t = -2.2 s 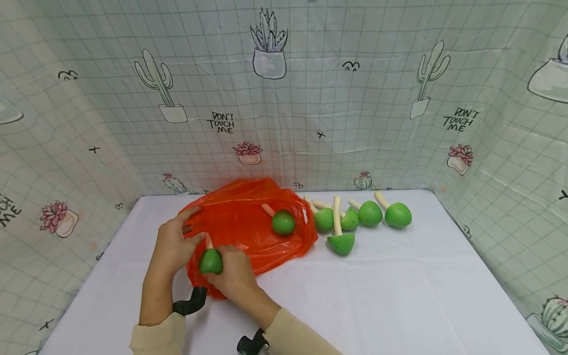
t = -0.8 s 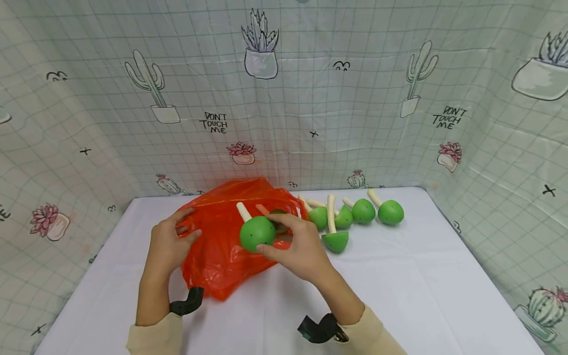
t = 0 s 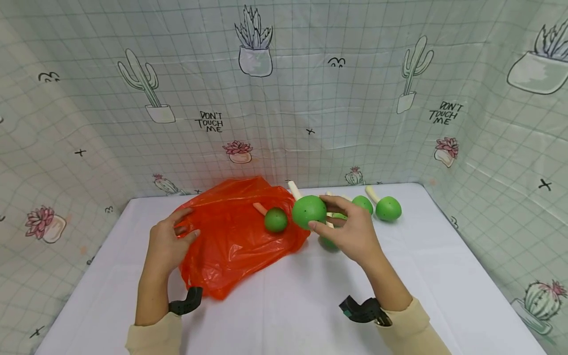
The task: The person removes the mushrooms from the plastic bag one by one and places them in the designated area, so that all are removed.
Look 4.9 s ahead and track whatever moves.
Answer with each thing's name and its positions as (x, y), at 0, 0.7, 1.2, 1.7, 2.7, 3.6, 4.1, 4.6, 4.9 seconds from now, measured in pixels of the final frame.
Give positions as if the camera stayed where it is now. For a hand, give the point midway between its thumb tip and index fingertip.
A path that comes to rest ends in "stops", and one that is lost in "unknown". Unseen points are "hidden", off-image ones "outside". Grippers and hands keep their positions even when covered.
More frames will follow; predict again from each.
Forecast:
green toy mushroom with white stem: (308, 210) (366, 216) (365, 224) (364, 231) (360, 235) stops
right hand: (317, 210) (373, 215) (372, 225) (371, 233) (371, 235) (352, 220) (301, 216) (270, 220) (269, 218)

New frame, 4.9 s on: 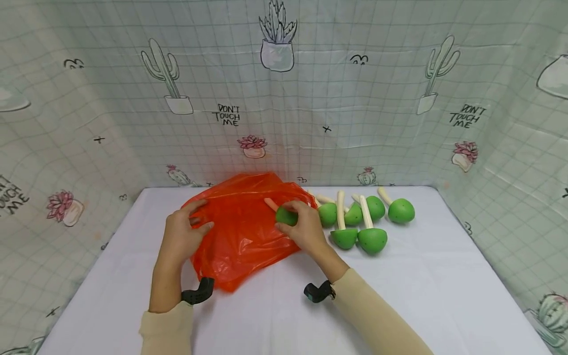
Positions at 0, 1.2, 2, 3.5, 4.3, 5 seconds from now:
green toy mushroom with white stem: (284, 215) (282, 214) (283, 223) (405, 205) (408, 227) (402, 235)
right hand: (282, 214) (285, 214) (285, 220) (409, 200) (414, 222) (407, 231)

